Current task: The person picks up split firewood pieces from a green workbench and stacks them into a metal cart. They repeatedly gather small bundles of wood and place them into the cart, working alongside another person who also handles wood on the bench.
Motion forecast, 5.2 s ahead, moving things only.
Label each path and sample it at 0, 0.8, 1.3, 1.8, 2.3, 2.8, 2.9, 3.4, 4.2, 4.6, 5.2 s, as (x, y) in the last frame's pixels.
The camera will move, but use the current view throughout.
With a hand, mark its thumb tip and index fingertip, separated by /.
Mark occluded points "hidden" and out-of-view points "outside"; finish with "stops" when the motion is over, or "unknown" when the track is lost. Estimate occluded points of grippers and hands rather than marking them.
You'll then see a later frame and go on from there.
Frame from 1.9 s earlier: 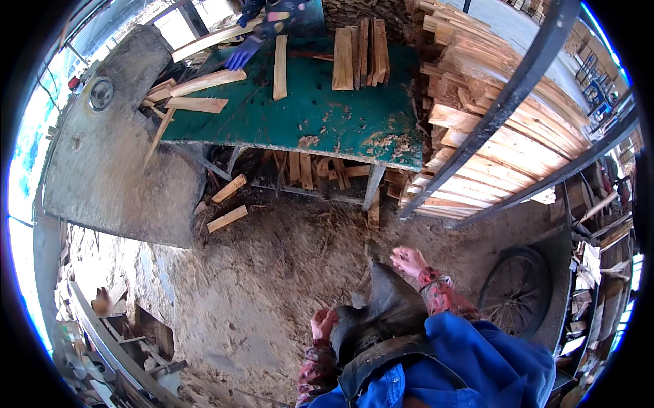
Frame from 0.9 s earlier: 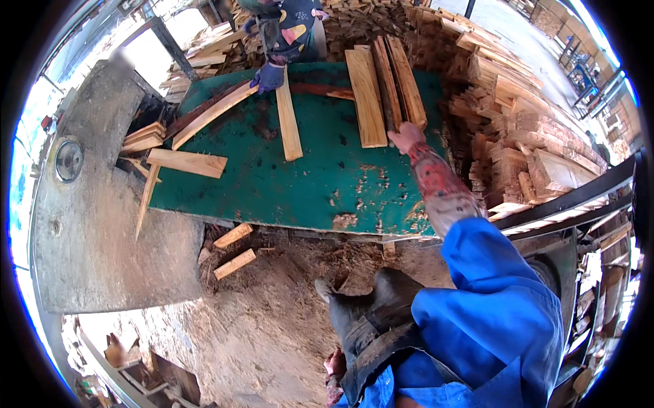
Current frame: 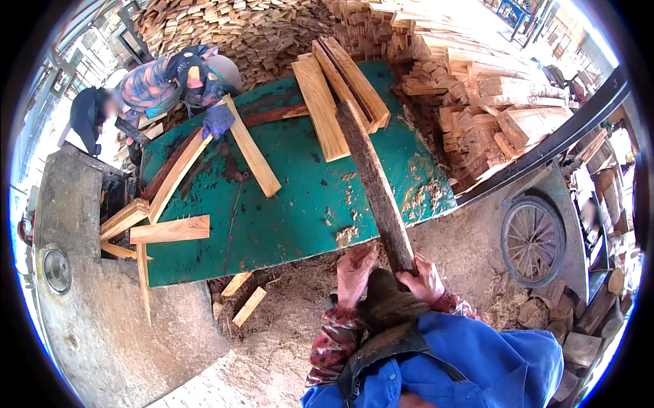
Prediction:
pale plank with bark edge: (376, 189) (319, 210) (314, 212) (312, 227) (315, 250) (329, 252) (347, 257) (445, 263) (604, 281) hidden hidden
dark reddish bark slab: (349, 82) (349, 82) (348, 90) (381, 168) (392, 216) (340, 238) (357, 244) (441, 285) (616, 286) hidden hidden
left hand: (371, 256)/(366, 245) (348, 255)/(340, 248) (346, 258)/(340, 255) (334, 263)/(338, 255) (333, 277)/(339, 267) (351, 280)/(352, 272) (349, 275)/(360, 265) (423, 291)/(430, 275) (442, 301)/(438, 301) (328, 327)/(331, 330) (331, 364)/(332, 364)
right hand: (400, 276)/(405, 268) (369, 116)/(372, 114) (368, 132)/(378, 127) (406, 225)/(411, 214) (424, 278)/(426, 270) (363, 300)/(367, 278) (378, 301)/(382, 276) (441, 335)/(436, 315) (589, 300)/(589, 295) (522, 251)/(525, 254) (395, 298)/(401, 299)

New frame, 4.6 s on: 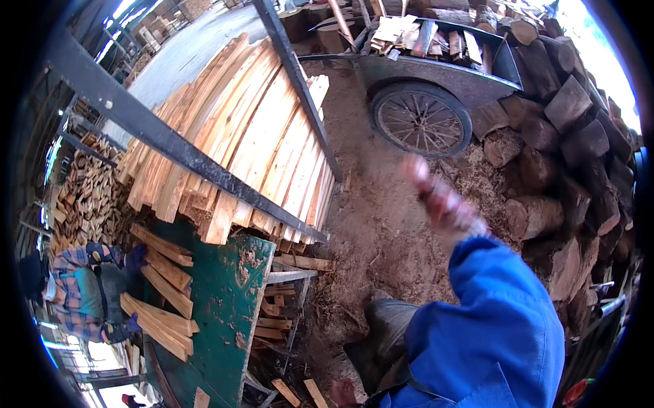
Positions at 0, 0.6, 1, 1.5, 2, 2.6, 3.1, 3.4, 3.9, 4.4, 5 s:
left hand: (332, 376)/(341, 374) (369, 392)/(374, 389) (363, 406)/(366, 402) outside outside outside outside outside outside outside outside
right hand: (401, 162)/(407, 158) (356, 311)/(362, 306) (348, 360)/(344, 354) (275, 400)/(271, 396) outside outside/(196, 405) outside outside outside (174, 367)/(161, 361) (181, 370)/(168, 356)

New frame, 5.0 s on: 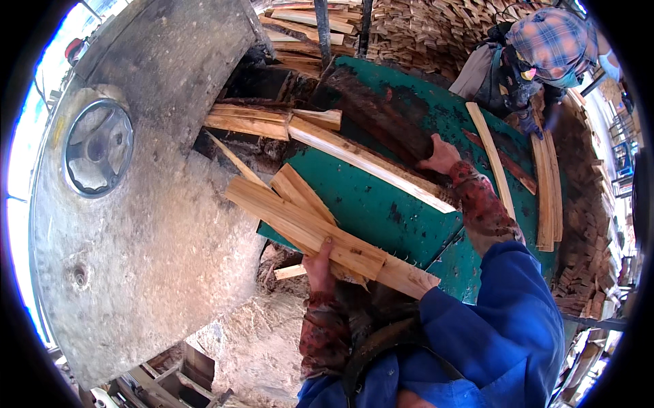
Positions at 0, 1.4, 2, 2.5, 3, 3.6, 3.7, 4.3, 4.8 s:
bundle of split wood slats: (312, 230) (298, 234) (303, 234) (326, 229) (339, 231) (327, 230) (326, 226) (313, 230) (292, 228)
wide dark bark slab: (386, 120) (307, 221) (317, 229) (317, 243) (320, 246) (317, 244) (318, 241) (317, 239) hidden
thick pale plank: (373, 161) (399, 162) (421, 176) stops
flat knotty plank: (250, 122) (250, 122) (275, 202) (318, 222) (317, 229) (315, 230) (317, 227) (315, 227) (288, 232)
long narrow pale plank: (494, 158) (494, 158) (494, 158) (494, 158) (494, 158) (489, 154) (491, 152) (383, 178) (292, 213)
left hand: (330, 239)/(321, 234) (331, 236)/(326, 231) (329, 238)/(326, 231) (309, 241)/(318, 231) (324, 239)/(319, 233) (321, 240)/(313, 234) (324, 238)/(316, 233) (331, 240)/(325, 232) (327, 247)/(327, 238)
right hand: (420, 164)/(433, 139) (338, 167)/(342, 137) (358, 211)/(353, 202) (369, 265)/(363, 247) (465, 170)/(473, 157) (485, 168)/(497, 152) (486, 170)/(498, 159) (405, 229)/(414, 198) (320, 231)/(318, 217)

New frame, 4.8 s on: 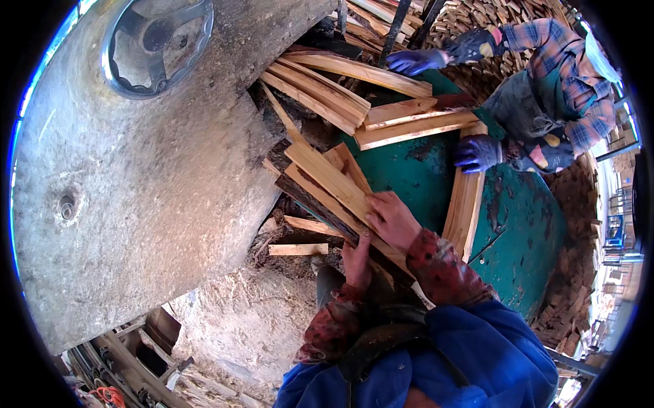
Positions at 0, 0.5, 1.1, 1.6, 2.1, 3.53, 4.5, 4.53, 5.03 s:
bundle of split wood slats: (342, 204) (354, 215) (363, 219) (368, 220) (369, 219) (365, 225) (364, 231) (363, 230) (355, 228)
long narrow pale plank: (342, 189) (364, 211) (368, 216) (374, 224) (374, 223) (370, 231) (367, 239) (366, 239) (359, 231)
thin wooden slat: (307, 102) (309, 105) (364, 168) (382, 201) (388, 205) (371, 205) (367, 214) (369, 217) hidden
bark-backed split plank: hidden hidden (470, 182) (456, 170) (461, 165) (372, 191) (371, 199) (369, 195) (354, 188)
left hand: (365, 232)/(362, 224) (374, 228)/(366, 221) (371, 229)/(361, 222) (368, 229)/(359, 221) (371, 230)/(359, 221) (368, 241)/(361, 231) (369, 246)/(361, 239) (369, 246)/(361, 239) (375, 245)/(367, 239)
right hand: (367, 215)/(368, 200) (347, 140)/(348, 120) (416, 223)/(411, 208) (437, 193)/(457, 174) (461, 180)/(465, 169) (392, 237)/(393, 215) (396, 246)/(396, 221) (395, 240)/(395, 217) (293, 138)/(293, 121)

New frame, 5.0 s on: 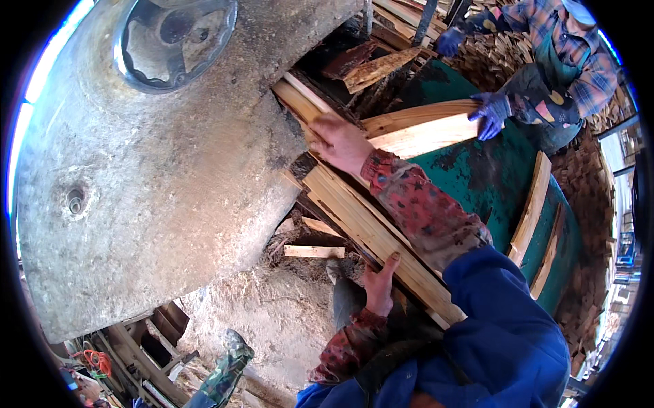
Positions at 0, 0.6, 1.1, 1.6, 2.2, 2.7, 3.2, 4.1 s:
long narrow pale plank: (380, 240) (375, 238) (378, 240) (379, 242) (377, 245) (375, 245) (370, 247) (362, 246)
bark-backed split plank: (378, 196) (362, 187) (399, 214) (401, 214) (402, 214) (401, 214) (394, 206) (389, 206)
curved brown bark strip: (312, 97) (312, 100) (380, 102) (379, 106) (394, 95) (386, 137) (383, 220) (379, 224)
broad plank with rough bark edge: (298, 104) (308, 110) (369, 116) (396, 124) stops
short reddish bark piece: (347, 60) (347, 60) (347, 60) (347, 60) (347, 60) (347, 60) (347, 60) (371, 69)
left hand: (395, 255)/(387, 248) (396, 256)/(389, 248) (393, 257)/(387, 248) (391, 257)/(384, 248) (389, 258)/(381, 250) (387, 260)/(379, 252) (392, 264)/(382, 257) (395, 272)/(383, 263)
right hand: (317, 141)/(317, 123) (334, 141)/(338, 104) (424, 150)/(420, 122) (422, 149)/(422, 118) (437, 141)/(440, 115) (432, 205)/(436, 165) (400, 96)/(404, 79) (381, 90)/(394, 74)

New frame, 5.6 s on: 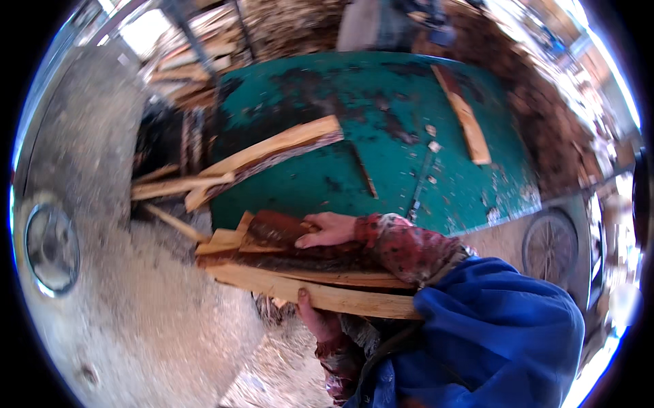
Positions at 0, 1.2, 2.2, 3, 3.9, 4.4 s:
bundle of split wood slats: (307, 275) (475, 301) (543, 286) (562, 264) (587, 239) (605, 238)
long narrow pale plank: (312, 293) (456, 313) (537, 288) (558, 263) (585, 239) (604, 239)
curved brown bark strip: (301, 262) (471, 287) (550, 278) (564, 257) (589, 236) (608, 242)
short reddish bark piece: (281, 231) (511, 280) (560, 289) (576, 263) (595, 243) (614, 244)
left hand: (300, 293)/(302, 279) (464, 316)/(453, 300) (544, 288)/(537, 280) (564, 258)/(558, 256) (588, 239)/(583, 235) (612, 227)/(607, 226)
right hand: (298, 243)/(307, 229) (503, 296)/(487, 273) (553, 297)/(544, 293) (572, 267)/(562, 267) (592, 247)/(585, 247) (609, 247)/(604, 245)

